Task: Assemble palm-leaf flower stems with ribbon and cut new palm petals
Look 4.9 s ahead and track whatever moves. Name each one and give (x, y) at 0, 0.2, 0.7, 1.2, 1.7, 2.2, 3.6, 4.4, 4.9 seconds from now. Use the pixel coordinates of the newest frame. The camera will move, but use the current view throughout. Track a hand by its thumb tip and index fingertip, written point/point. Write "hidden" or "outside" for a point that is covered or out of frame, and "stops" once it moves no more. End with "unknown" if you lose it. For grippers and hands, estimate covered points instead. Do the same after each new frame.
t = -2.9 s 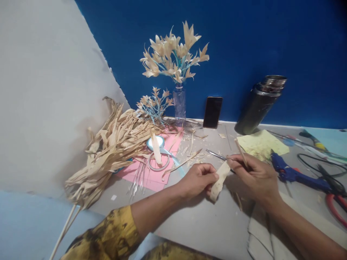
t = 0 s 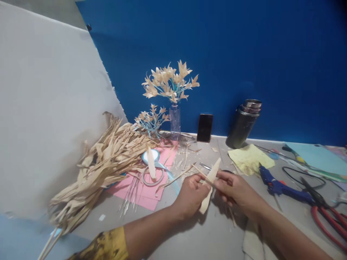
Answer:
pale palm-leaf strip: (209, 185) (210, 185) (210, 192) (209, 184) (210, 197) (212, 197) (204, 208) (207, 207) (215, 193)
thin wooden stick: (216, 188) (215, 187) (232, 180) (228, 182) (223, 184) (223, 184) (223, 184) (231, 183) (244, 177)
left hand: (215, 185)/(213, 182) (215, 186)/(213, 187) (215, 185)/(212, 192) (214, 182)/(210, 188) (211, 185)/(207, 186) (211, 181)/(208, 180) (213, 189)/(211, 193) (209, 197)/(205, 201) (207, 196)/(208, 198)

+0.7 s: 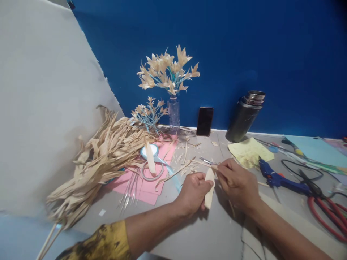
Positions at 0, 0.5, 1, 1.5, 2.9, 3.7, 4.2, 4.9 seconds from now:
pale palm-leaf strip: (209, 186) (209, 178) (210, 191) (212, 191) (203, 201) (207, 201) (214, 186) (221, 181)
thin wooden stick: (232, 173) (228, 176) (223, 178) (223, 178) (223, 178) (231, 177) (245, 171) (232, 172)
left hand: (215, 179)/(212, 186) (214, 177)/(210, 182) (211, 179)/(207, 181) (211, 175)/(208, 174) (213, 184)/(211, 187) (209, 191)/(205, 195) (206, 189)/(208, 192) (222, 187)/(214, 188)

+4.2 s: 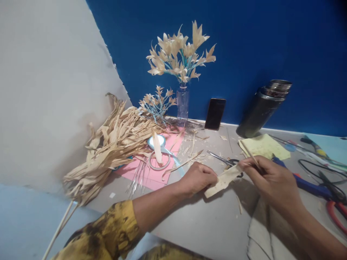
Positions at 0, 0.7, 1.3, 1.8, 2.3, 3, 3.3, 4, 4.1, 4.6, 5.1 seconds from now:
pale palm-leaf strip: (223, 181) (231, 176) (219, 173) (215, 169) (223, 175) (232, 162) (226, 173) (229, 164) (229, 162) (224, 164) (220, 164)
thin wooden stick: (259, 168) (245, 168) (236, 175) (241, 171) (236, 174) (225, 169) (227, 169) (252, 161) (253, 157) (245, 167) (238, 181)
left hand: (214, 183)/(216, 185) (233, 182)/(223, 182) (221, 172)/(218, 168) (219, 173)/(219, 163) (221, 176)/(219, 173) (231, 168)/(226, 171) (232, 175)/(234, 177) (242, 165)/(230, 176) (242, 165)/(230, 176) (227, 173)/(228, 180) (222, 170)/(224, 178)
right hand: (243, 164)/(242, 168) (230, 166)/(232, 175) (223, 172)/(225, 181) (228, 172)/(235, 181) (230, 179)/(230, 186) (224, 164)/(218, 165) (229, 170)/(217, 169) (240, 156)/(234, 152) (246, 151)/(239, 149) (236, 157)/(234, 173) (224, 167)/(222, 175)

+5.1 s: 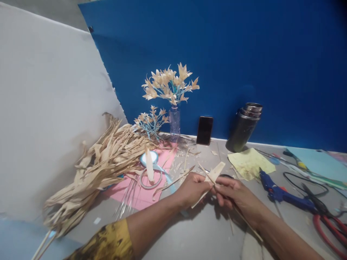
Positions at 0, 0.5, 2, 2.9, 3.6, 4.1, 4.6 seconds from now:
pale palm-leaf strip: (210, 181) (210, 187) (211, 181) (209, 182) (215, 181) (212, 172) (218, 189)
thin wooden stick: (227, 198) (224, 189) (232, 185) (227, 188) (241, 183) (220, 191) (219, 189)
left hand: (211, 186)/(214, 195) (213, 191)/(214, 196) (215, 187)/(216, 193) (215, 176)/(220, 178) (207, 181)/(208, 182) (209, 178)/(207, 180) (215, 189)/(215, 197)
right hand: (213, 183)/(212, 193) (220, 187)/(211, 187) (224, 170)/(222, 178) (211, 184)/(210, 182) (226, 180)/(226, 186) (214, 185)/(214, 196) (215, 187)/(207, 189)

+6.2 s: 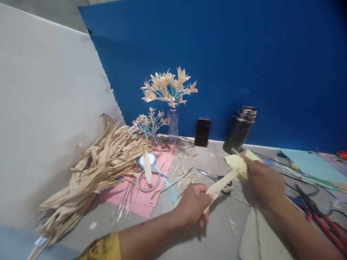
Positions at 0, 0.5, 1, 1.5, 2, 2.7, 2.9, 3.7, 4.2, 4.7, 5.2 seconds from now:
pale palm-leaf strip: (219, 187) (204, 172) (202, 167) (210, 184) (208, 197) (211, 201) (210, 200) (212, 202) (216, 204) (195, 162) (191, 160)
thin wooden stick: (252, 168) (223, 167) (220, 162) stops
left hand: (213, 193)/(210, 199) (208, 174)/(207, 182) (206, 172)/(204, 182) (211, 185)/(208, 190) (206, 180)/(198, 181) (202, 173)/(195, 175) (199, 171)/(196, 175) (205, 177)/(202, 180) (203, 184)/(202, 185) (190, 163)/(185, 164) (188, 164)/(185, 163)
right hand: (245, 170)/(238, 158) (214, 167)/(209, 173) (240, 181)/(236, 180) (210, 176)/(213, 187) (206, 184)/(210, 195) (204, 190)/(212, 196) (203, 192)/(209, 196) (204, 195)/(212, 199) (208, 195)/(216, 201) (223, 183)/(224, 186) (218, 188)/(219, 190)

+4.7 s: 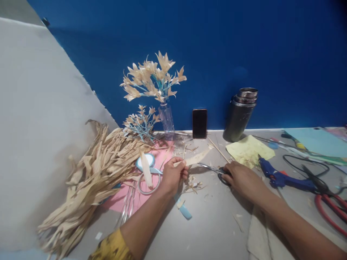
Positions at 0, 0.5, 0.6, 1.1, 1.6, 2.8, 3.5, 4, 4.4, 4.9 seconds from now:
pale palm-leaf strip: (194, 159) (189, 157) (189, 150) (203, 155) (199, 153) (202, 163) stops
black-handled scissors: (218, 170) (213, 176) (213, 178) (209, 182) (209, 181) (210, 170) (222, 167) (216, 167) (204, 180) (217, 168)
small palm petal piece: hidden hidden hidden hidden hidden (198, 174) (208, 178) (207, 178) (194, 166) (205, 175)
left hand: (188, 161)/(183, 162) (187, 162)/(184, 161) (188, 162)/(184, 161) (195, 168)/(187, 164) (195, 168)/(191, 169) (200, 172)/(193, 170) (199, 169)/(204, 179) (206, 175)/(201, 173) (197, 168)/(191, 169) (206, 177)/(199, 175)
right hand: (226, 175)/(227, 178) (221, 182)/(222, 184) (219, 188)/(223, 188) (211, 190)/(222, 198) (212, 187)/(222, 197) (207, 182)/(207, 180) (212, 179)/(216, 174) (211, 173)/(212, 176) (203, 186)/(212, 203) (206, 182)/(209, 175)

